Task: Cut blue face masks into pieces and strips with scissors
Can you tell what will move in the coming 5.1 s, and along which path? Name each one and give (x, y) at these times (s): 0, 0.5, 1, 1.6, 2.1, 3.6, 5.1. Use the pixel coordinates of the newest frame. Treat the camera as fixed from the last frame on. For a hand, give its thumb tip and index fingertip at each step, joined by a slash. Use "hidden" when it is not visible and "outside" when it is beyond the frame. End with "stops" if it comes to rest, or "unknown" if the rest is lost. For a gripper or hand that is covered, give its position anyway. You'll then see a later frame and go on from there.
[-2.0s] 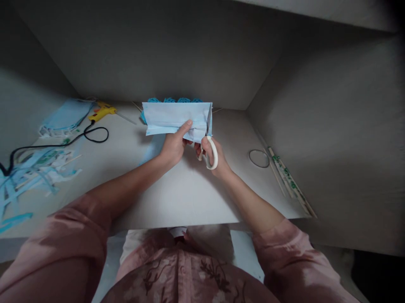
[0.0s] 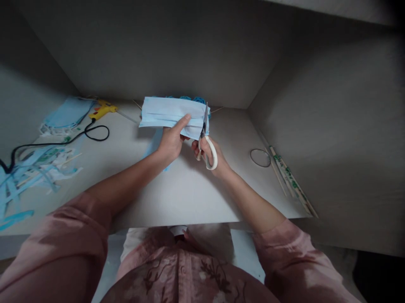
light blue face mask: (174, 114) (172, 114) (172, 114) (157, 105) (158, 97) (180, 119) (181, 120)
left hand: (191, 114)/(188, 116) (188, 111)/(184, 111) (187, 113)/(183, 110) (176, 102)/(169, 99) (183, 103)/(178, 112) (198, 129)/(192, 129) (200, 130)/(194, 132)
right hand: (201, 137)/(195, 146) (200, 138)/(195, 146) (203, 136)/(195, 142) (207, 131)/(199, 129) (196, 140)/(187, 138) (208, 130)/(201, 140) (208, 129)/(204, 142)

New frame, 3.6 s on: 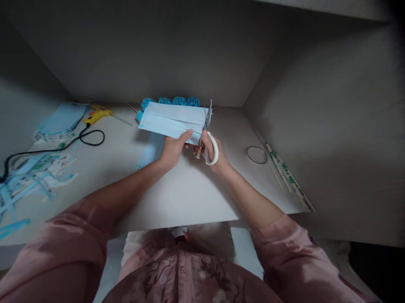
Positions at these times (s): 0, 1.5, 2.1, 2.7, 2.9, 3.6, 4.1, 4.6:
light blue face mask: (175, 120) (175, 121) (169, 115) (153, 113) (151, 116) (145, 122) (149, 124) (158, 131)
white-handled scissors: (208, 133) (207, 133) (202, 136) (193, 142) (191, 143) (185, 150) (185, 150) (190, 145)
left hand: (193, 130)/(187, 129) (195, 131)/(190, 133) (183, 118)/(178, 111) (179, 124)/(170, 122) (177, 127)/(168, 126) (169, 127)/(160, 130) (170, 129)/(162, 128) (179, 138)/(174, 138)
right hand: (203, 130)/(197, 140) (202, 129)/(200, 142) (195, 133)/(195, 145) (189, 139)/(178, 141) (188, 141)/(175, 142) (178, 150)/(171, 148) (179, 150)/(171, 148) (185, 143)/(184, 151)

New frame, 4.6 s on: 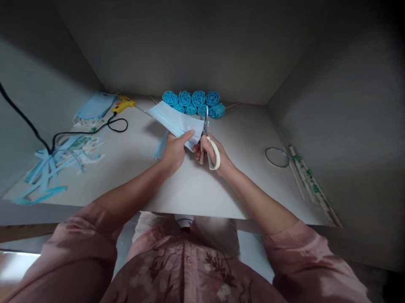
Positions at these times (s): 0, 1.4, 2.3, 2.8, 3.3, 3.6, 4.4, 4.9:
light blue face mask: (176, 122) (168, 114) (177, 102) (170, 105) (169, 106) (169, 106) (167, 105) (166, 104)
white-handled scissors: (206, 138) (203, 141) (201, 142) stops
left hand: (196, 130)/(191, 130) (188, 124)/(184, 119) (188, 114)/(180, 105) (182, 122)/(173, 109) (182, 122)/(172, 109) stops
right hand: (201, 135)/(199, 143) (198, 135)/(192, 141) (195, 143)/(189, 141) stops

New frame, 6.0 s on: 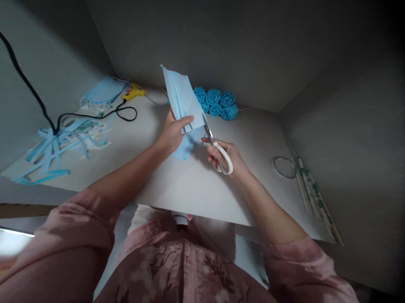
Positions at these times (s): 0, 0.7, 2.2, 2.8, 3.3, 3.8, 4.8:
left hand: (195, 117)/(188, 104) (200, 120)/(190, 107) (196, 117)/(187, 108) (204, 125)/(193, 111) (202, 124)/(193, 113) stops

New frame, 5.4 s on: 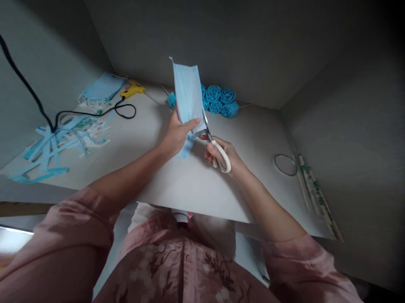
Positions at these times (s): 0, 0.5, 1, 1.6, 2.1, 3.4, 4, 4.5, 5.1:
light blue face mask: (189, 96) (191, 96) (187, 96) (173, 87) (178, 96) hidden (217, 91) stops
white-handled scissors: (212, 141) (213, 141) (212, 142) (210, 144) (217, 143) (229, 134) stops
left hand: (200, 119)/(191, 105) (201, 121)/(191, 106) (200, 118)/(188, 105) (192, 111)/(179, 103) (192, 113)/(181, 104) unknown
right hand: (206, 143)/(199, 138) (206, 143)/(199, 138) (206, 144)/(198, 138) (204, 148)/(197, 140) (210, 144)/(203, 138) (223, 134)/(213, 130) (228, 132)/(220, 139) stops

